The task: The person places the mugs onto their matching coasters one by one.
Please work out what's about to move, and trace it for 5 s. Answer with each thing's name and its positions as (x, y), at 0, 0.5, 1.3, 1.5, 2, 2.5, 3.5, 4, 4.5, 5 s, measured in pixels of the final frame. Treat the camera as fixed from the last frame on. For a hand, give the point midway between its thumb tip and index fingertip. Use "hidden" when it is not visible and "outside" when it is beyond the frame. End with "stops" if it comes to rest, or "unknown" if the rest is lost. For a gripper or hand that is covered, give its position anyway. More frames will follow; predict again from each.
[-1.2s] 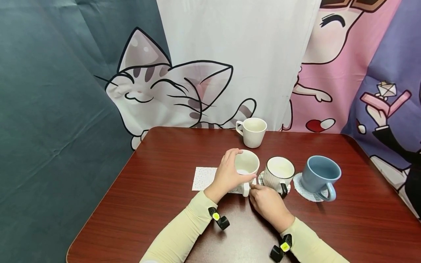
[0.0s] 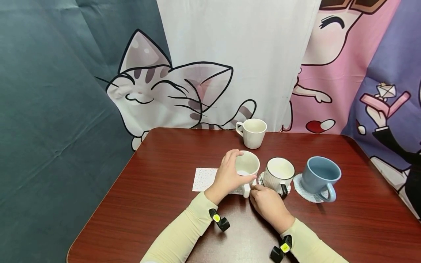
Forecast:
left hand: (250, 166) (250, 166) (250, 166) (249, 166) (248, 162) (237, 145) (252, 120) (251, 121) (253, 125) (254, 126)
right hand: (252, 197) (252, 197) (253, 198) (253, 197) (253, 193) (256, 185) (272, 169) (273, 170) stops

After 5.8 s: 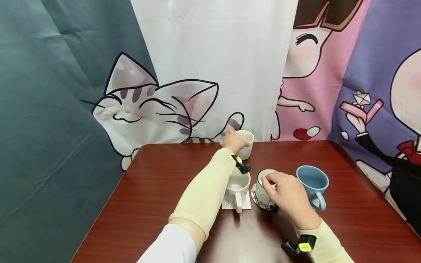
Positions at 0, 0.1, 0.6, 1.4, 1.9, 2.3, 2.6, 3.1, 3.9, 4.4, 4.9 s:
narrower white mug: (243, 145) (243, 145) (243, 145) (235, 145) (225, 147) (220, 149) (219, 149) (217, 148) (216, 146) (213, 146) (207, 141)
left hand: (242, 138) (242, 137) (243, 136) (234, 137) (225, 140) (219, 142) (216, 146) (213, 152) (211, 151) (208, 151) (205, 148)
right hand: (263, 183) (263, 183) (263, 183) (262, 184) (262, 184) (261, 184) (261, 184) (262, 184) (260, 184) (257, 182) (240, 182)

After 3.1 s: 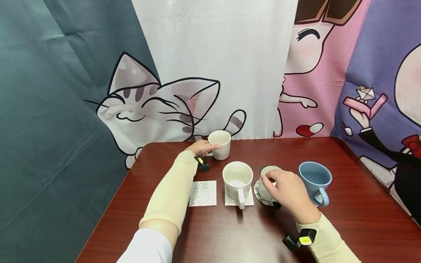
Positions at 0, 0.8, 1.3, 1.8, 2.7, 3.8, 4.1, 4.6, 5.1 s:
narrower white mug: (220, 145) (218, 144) (215, 144) (209, 139) (198, 141) (194, 161) (194, 167) (193, 176) (196, 179)
left hand: (215, 149) (213, 148) (211, 149) (207, 146) (196, 148) (190, 172) (190, 180) (190, 190) (192, 193)
right hand: (264, 180) (262, 181) (259, 179) (242, 179) (208, 203) (209, 211) stops

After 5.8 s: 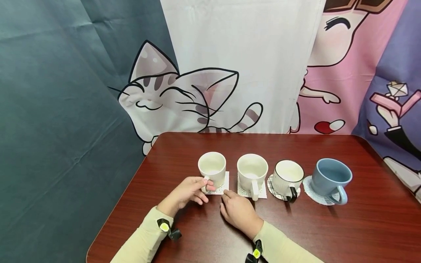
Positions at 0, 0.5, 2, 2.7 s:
left hand: (209, 184) (218, 164) (223, 167) (224, 167)

